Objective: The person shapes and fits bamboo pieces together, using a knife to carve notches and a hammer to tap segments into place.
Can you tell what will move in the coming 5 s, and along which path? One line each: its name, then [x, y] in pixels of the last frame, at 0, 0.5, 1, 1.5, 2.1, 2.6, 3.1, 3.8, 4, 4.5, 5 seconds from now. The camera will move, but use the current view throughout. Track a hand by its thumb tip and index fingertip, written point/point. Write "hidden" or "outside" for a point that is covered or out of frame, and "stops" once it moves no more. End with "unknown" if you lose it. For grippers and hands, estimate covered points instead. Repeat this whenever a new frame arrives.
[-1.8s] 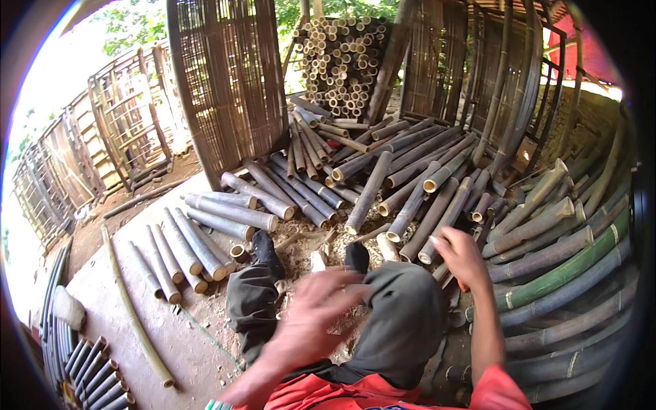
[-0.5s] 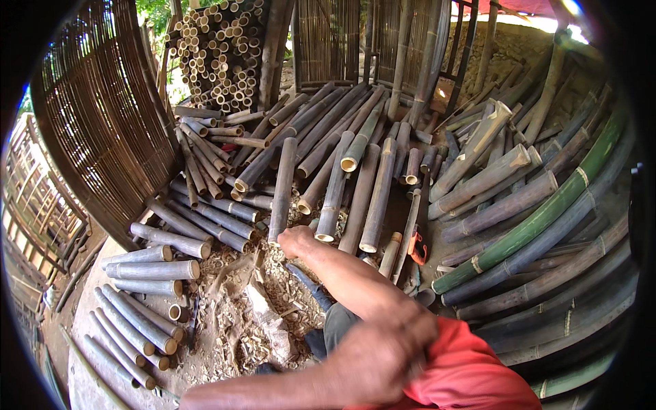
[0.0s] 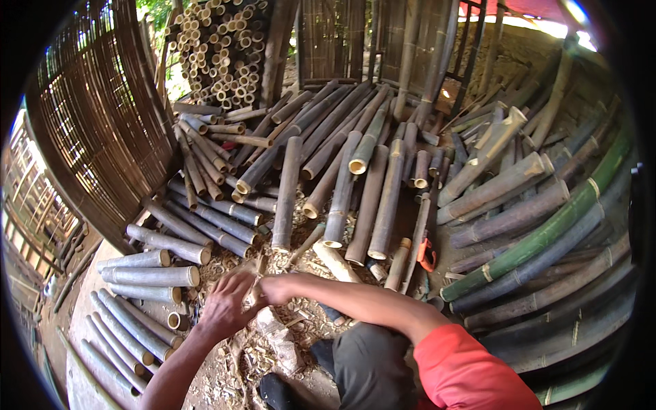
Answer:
pale wooden chopping block: [277, 336] [277, 336] [259, 336] [245, 319] [259, 308] stops
curved knife with wrapped handle: [330, 311] [330, 311] [313, 295] [384, 290] [359, 264] stops
smooth brown bamboo tube: [368, 204] [368, 204] [368, 204] [368, 204] [368, 204] [368, 204] [368, 204] [364, 209] [371, 212] [324, 233] [218, 283]
left hand: [257, 306]/[254, 277] [255, 348]/[254, 325] [256, 339]/[261, 320] [239, 356]/[219, 337] [229, 316]/[216, 302] [259, 339]/[245, 322] [259, 342]/[248, 327] [251, 348]/[243, 335] [235, 341]/[227, 328] [254, 289]/[250, 274] [245, 300]/[233, 296]
right hand: [261, 303]/[263, 299] [372, 382]/[381, 381] [330, 323]/[340, 314] [381, 295]/[394, 292] [417, 281]/[424, 280] [404, 293]/[415, 291] [383, 256]/[389, 248] [357, 229]/[377, 222] [363, 230]/[378, 229] [336, 297]/[344, 271] [351, 366]/[348, 357]

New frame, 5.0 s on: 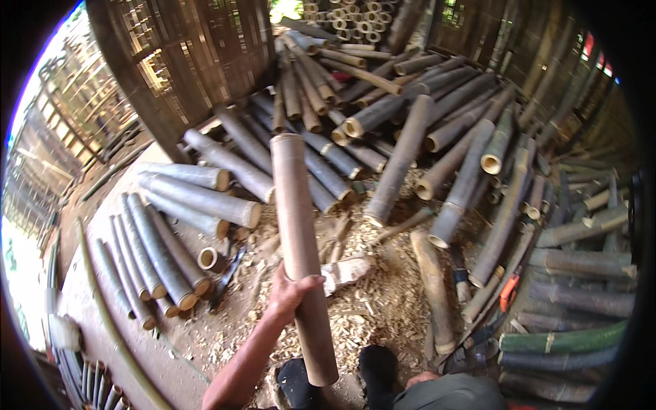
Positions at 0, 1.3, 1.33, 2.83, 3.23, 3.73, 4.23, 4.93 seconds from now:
pale wooden chopping block: [338, 274] [338, 274] [338, 274] [338, 274] [336, 276] [305, 270] [317, 267] [317, 267]
smooth brown bamboo tube: [301, 256] [192, 376] [192, 374] [176, 372] stops
grey-brown bamboo tube: [401, 160] [401, 160] [401, 160] [351, 240] [313, 266] [326, 313] [331, 309] [340, 315]
long split bamboo strip: [505, 280] [505, 280] [505, 280] [505, 280] [505, 280] [505, 280] [496, 295] [456, 246]
left hand: [320, 279]/[304, 261] [192, 370]/[180, 381] [192, 370]/[180, 381] [299, 271]/[292, 226] [330, 305]/[314, 275] [344, 335]/[340, 326] [342, 335]/[334, 322] [354, 302]/[342, 272]
right hand: [395, 385]/[394, 371] [420, 373]/[421, 372] [422, 375]/[423, 374] [386, 271]/[370, 255] [351, 289]/[346, 254] [365, 274]/[366, 257] [488, 304]/[493, 308] [449, 310]/[440, 313]

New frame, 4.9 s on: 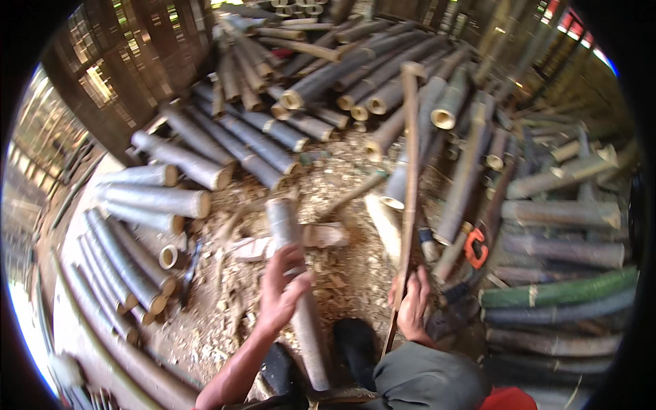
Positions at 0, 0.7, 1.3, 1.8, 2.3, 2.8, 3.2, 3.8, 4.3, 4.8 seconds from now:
curved knife with wrapped handle: [425, 236] [425, 236] hidden hidden [413, 254] [343, 350] [328, 350] [344, 282] [303, 215] [288, 205]
grey-brown bamboo tube: [298, 292] [294, 268] [296, 258] stops
long split bamboo strip: [410, 205] [223, 272] [273, 260] [280, 261] [283, 267] [285, 271] [286, 272] [285, 271] [286, 260] [285, 259]
left hand: [307, 277]/[292, 247] [244, 276]/[237, 263] [292, 262]/[275, 248] [301, 275]/[280, 267] [314, 321]/[293, 307] [312, 313]/[292, 319] stops
right hand: [414, 272]/[405, 276] [290, 293]/[299, 270] [408, 226]/[417, 220] [422, 234]/[428, 224] [419, 258]/[414, 254] [368, 347]/[364, 339] [356, 346]/[346, 338] [371, 280]/[373, 276] [319, 214]/[320, 214] [308, 207]/[310, 202]

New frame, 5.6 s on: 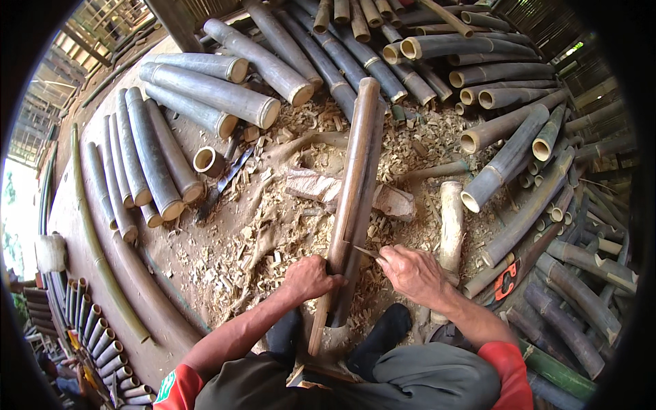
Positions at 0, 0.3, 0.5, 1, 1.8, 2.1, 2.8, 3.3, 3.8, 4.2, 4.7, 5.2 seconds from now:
pale wooden chopping block: [334, 191] [334, 191] [334, 191] [334, 191] [334, 191] [334, 191] [341, 189] [358, 191] [352, 190] stops
curved knife with wrapped handle: [371, 254] [374, 241] [372, 239] [392, 249] [417, 261] stops
grey-brown bamboo tube: [363, 213] [363, 213] [363, 213] [363, 213] [363, 213] [363, 213] [363, 213] [342, 276] [336, 263] stops
long split bamboo strip: [346, 213] [348, 214] [348, 214] [347, 212] [449, 172] [531, 266] [517, 274] stops
left hand: [345, 283]/[320, 277] [347, 283]/[321, 277] [346, 283]/[321, 277] [345, 281]/[321, 275] [402, 266]/[399, 231] [285, 197]/[297, 157] [317, 201]/[317, 168] [306, 216]/[291, 181] [285, 252]/[279, 234] [275, 329]/[284, 327] [230, 314]/[237, 310] [169, 200]/[176, 199]
right hand: [383, 262]/[387, 255] [387, 251]/[389, 244] [385, 248]/[387, 240] [423, 256]/[425, 248] [406, 277]/[421, 259] [505, 272]/[518, 276] [357, 250]/[382, 226] [335, 321]/[356, 286] [370, 306]/[379, 286] [422, 316]/[425, 310] [422, 367]/[423, 361] [468, 241]/[477, 225]

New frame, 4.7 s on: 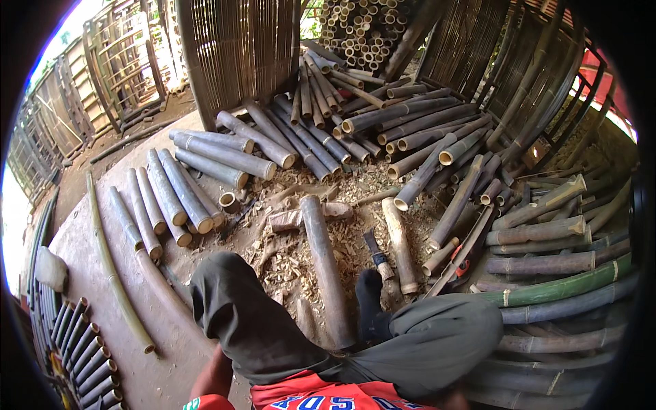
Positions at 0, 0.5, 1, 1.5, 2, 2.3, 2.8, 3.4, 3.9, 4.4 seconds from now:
blue-grey bamboo tube: [426, 171] [426, 171] [426, 171] [415, 157] [402, 131] [395, 131] stops
yellow-streaked grey bamboo tube: [458, 202] [458, 202] [458, 202] [458, 202] [458, 202] [458, 202] [461, 200] [486, 222] [478, 214] [478, 214]
left hand: [243, 298]/[248, 297] [215, 203]/[218, 206] [321, 200]/[316, 199] [316, 211]/[308, 207] [321, 212]/[314, 208] [312, 212]/[306, 209] stops
right hand: [415, 344]/[415, 343] [395, 212]/[401, 206] [411, 197]/[430, 200] [393, 178]/[405, 183] [388, 143]/[396, 148] [398, 195]/[400, 193] [437, 234]/[456, 235] [465, 263]/[485, 266] [439, 217]/[447, 221] [438, 182]/[436, 188]

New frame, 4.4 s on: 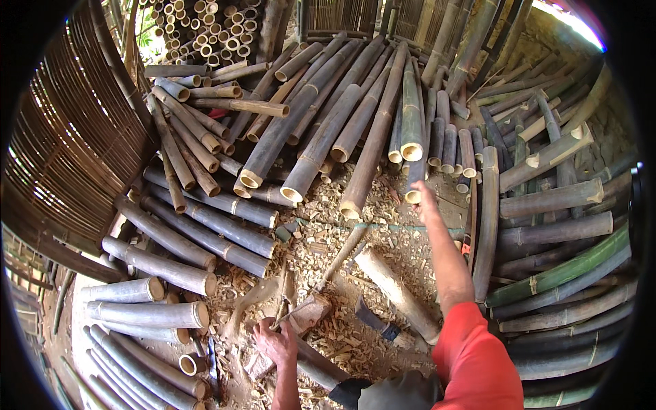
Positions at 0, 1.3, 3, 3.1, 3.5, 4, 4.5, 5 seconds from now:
slim blue-grey bamboo pole: [417, 171] [421, 158] stops
long brown bamboo pole: [377, 130] [378, 111] [297, 122] stops
dark blue bamboo tube: [207, 236] [207, 236] [201, 234] [200, 232] [190, 253] [199, 249] stops
dark blue bamboo tube: [216, 220] [216, 220] [216, 220] [216, 220] [216, 220] [217, 224] [197, 245] [197, 245]
right hand: [413, 183]/[412, 188] [359, 162]/[373, 140] [263, 266]/[260, 248] [264, 264]/[260, 246] [225, 277]/[229, 276] [265, 246]/[276, 234] [278, 225]/[287, 205] [267, 228]/[267, 212]

